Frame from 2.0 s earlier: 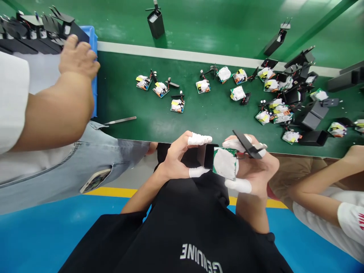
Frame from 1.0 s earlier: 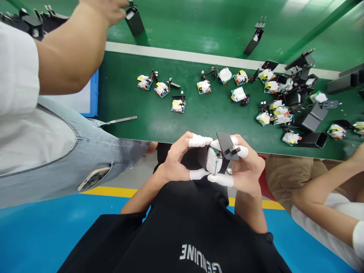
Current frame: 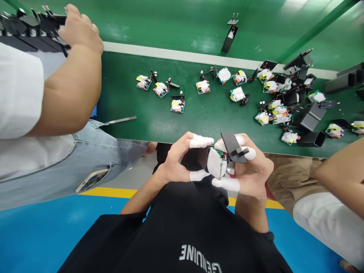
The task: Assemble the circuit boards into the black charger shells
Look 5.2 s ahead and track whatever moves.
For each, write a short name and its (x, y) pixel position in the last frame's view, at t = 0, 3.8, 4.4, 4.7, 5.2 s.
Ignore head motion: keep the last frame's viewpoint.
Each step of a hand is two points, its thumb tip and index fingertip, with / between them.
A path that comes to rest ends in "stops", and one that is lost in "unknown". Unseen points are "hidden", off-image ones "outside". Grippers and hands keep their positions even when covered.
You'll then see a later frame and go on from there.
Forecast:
black charger shell: (204, 158) (277, 160) (254, 139) (245, 139) (228, 143)
circuit board with black plug cap: (217, 163) hidden (255, 139) (247, 140) hidden

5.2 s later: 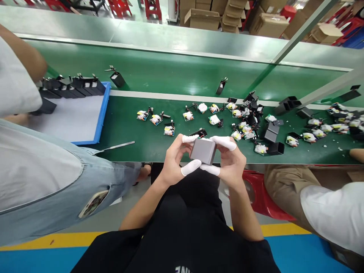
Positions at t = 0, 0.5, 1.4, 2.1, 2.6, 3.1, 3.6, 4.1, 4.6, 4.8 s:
black charger shell: (203, 151) (202, 146) (197, 148) (195, 150) (186, 151) (191, 160) (177, 174) (174, 173) (184, 171) (187, 170)
circuit board with black plug cap: hidden hidden hidden hidden (188, 149) (184, 161) (181, 173) (178, 172) (188, 172) (191, 171)
left hand: (203, 163)/(197, 140) (194, 154)/(190, 139) (195, 151)/(192, 145) (193, 153)/(192, 142) (195, 159)/(189, 145) (198, 172)/(193, 144) (187, 185)/(177, 154) (183, 179)/(175, 158) (191, 179)/(186, 158) (193, 178)/(190, 156)
right hand: (201, 164)/(213, 139) (204, 149)/(207, 141) (200, 150)/(202, 152) (194, 153)/(199, 146) (193, 159)/(195, 149) (191, 166)/(193, 156) (182, 178)/(183, 166) (179, 177)/(178, 165) (186, 180)/(189, 166) (191, 178)/(193, 165)

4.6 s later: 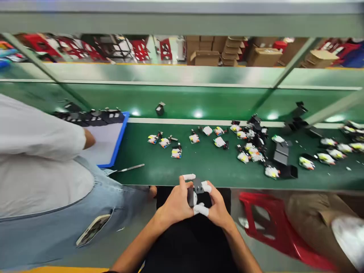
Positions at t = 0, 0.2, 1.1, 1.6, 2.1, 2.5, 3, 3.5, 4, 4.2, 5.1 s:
black charger shell: (191, 197) (194, 196) (200, 191) (202, 193) (202, 195) (203, 195) (203, 194) (203, 194) (201, 191) (199, 191) (193, 179)
circuit board with black plug cap: (195, 198) (198, 197) (207, 191) (208, 195) (208, 195) (209, 196) (209, 195) (209, 195) (207, 192) (205, 192) (198, 179)
left hand: (198, 206)/(193, 183) (200, 205)/(196, 181) (191, 192)/(200, 182) (194, 193)/(202, 181) (196, 194)/(203, 181) (198, 195)/(204, 182) (198, 194)/(204, 183) (199, 195)/(205, 181) (199, 196)/(203, 180) (199, 197)/(201, 180) (189, 175)/(192, 171)
right hand: (193, 207)/(196, 192) (198, 205)/(200, 191) (209, 199)/(213, 185) (212, 201)/(214, 188) (212, 202)/(214, 190) (213, 203)/(218, 194) (213, 202)/(219, 195) (212, 202)/(218, 194) (208, 199)/(212, 188) (207, 198)/(211, 189) (201, 186)/(202, 187)

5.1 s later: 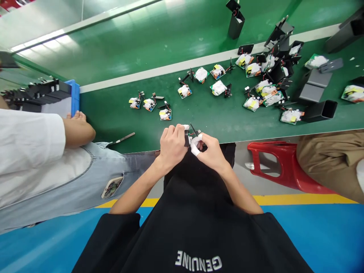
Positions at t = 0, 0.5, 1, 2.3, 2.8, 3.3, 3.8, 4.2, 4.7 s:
black charger shell: (187, 140) (190, 130) (191, 129) (191, 131) (183, 144) (173, 146) (175, 145) (185, 141) (182, 144)
circuit board with black plug cap: (191, 140) (194, 130) (196, 128) (196, 131) (189, 146) (175, 146) (179, 146) (189, 140) (187, 144)
left hand: (181, 137)/(185, 132) (183, 130)/(188, 123) (184, 129)/(191, 120) (188, 131)/(190, 126) (202, 154)/(187, 139) (191, 153)/(174, 140) (179, 146)/(172, 140) (181, 141)/(183, 136) (197, 151)/(182, 141)
right hand: (194, 146)/(195, 148) (196, 139)/(198, 138) (199, 137)/(200, 135) (199, 139)/(208, 140) (194, 151)/(194, 138) (195, 144)/(196, 147) (183, 149)/(186, 155) (189, 144)/(193, 150) (188, 151)/(188, 132)

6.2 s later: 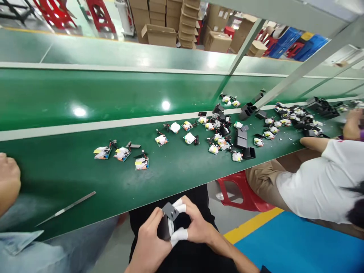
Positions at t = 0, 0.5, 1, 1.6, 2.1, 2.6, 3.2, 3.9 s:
black charger shell: (164, 228) (174, 225) (169, 225) (169, 205) (170, 188) (168, 184) (159, 187) (160, 189)
circuit board with black plug cap: (171, 227) (181, 224) (176, 219) (176, 199) (176, 186) (175, 182) (165, 185) (166, 188)
left hand: (171, 226)/(168, 224) (180, 234)/(179, 226) (180, 231)/(178, 218) (173, 209)/(171, 203) (161, 194)/(171, 184) (162, 186)/(167, 180) (157, 189)/(160, 182) (156, 190)/(162, 182)
right hand: (170, 246)/(172, 218) (181, 233)/(181, 217) (179, 222)/(178, 202) (180, 205)/(182, 202) (177, 192)/(179, 196) (180, 184)/(183, 187) (173, 189)/(174, 187) (163, 189)/(175, 185)

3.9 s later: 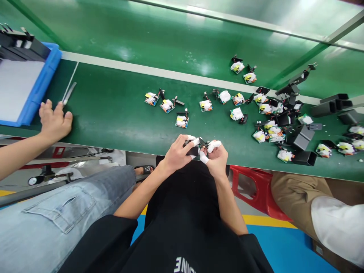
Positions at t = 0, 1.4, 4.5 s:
black charger shell: (192, 150) (196, 151) (127, 132)
circuit board with black plug cap: (200, 151) (203, 152) (128, 131)
left hand: (188, 150)/(197, 144) (193, 149)/(199, 147) (146, 136)/(120, 131)
right hand: (199, 151)/(210, 152) (204, 157)/(210, 162) (246, 146)/(242, 153)

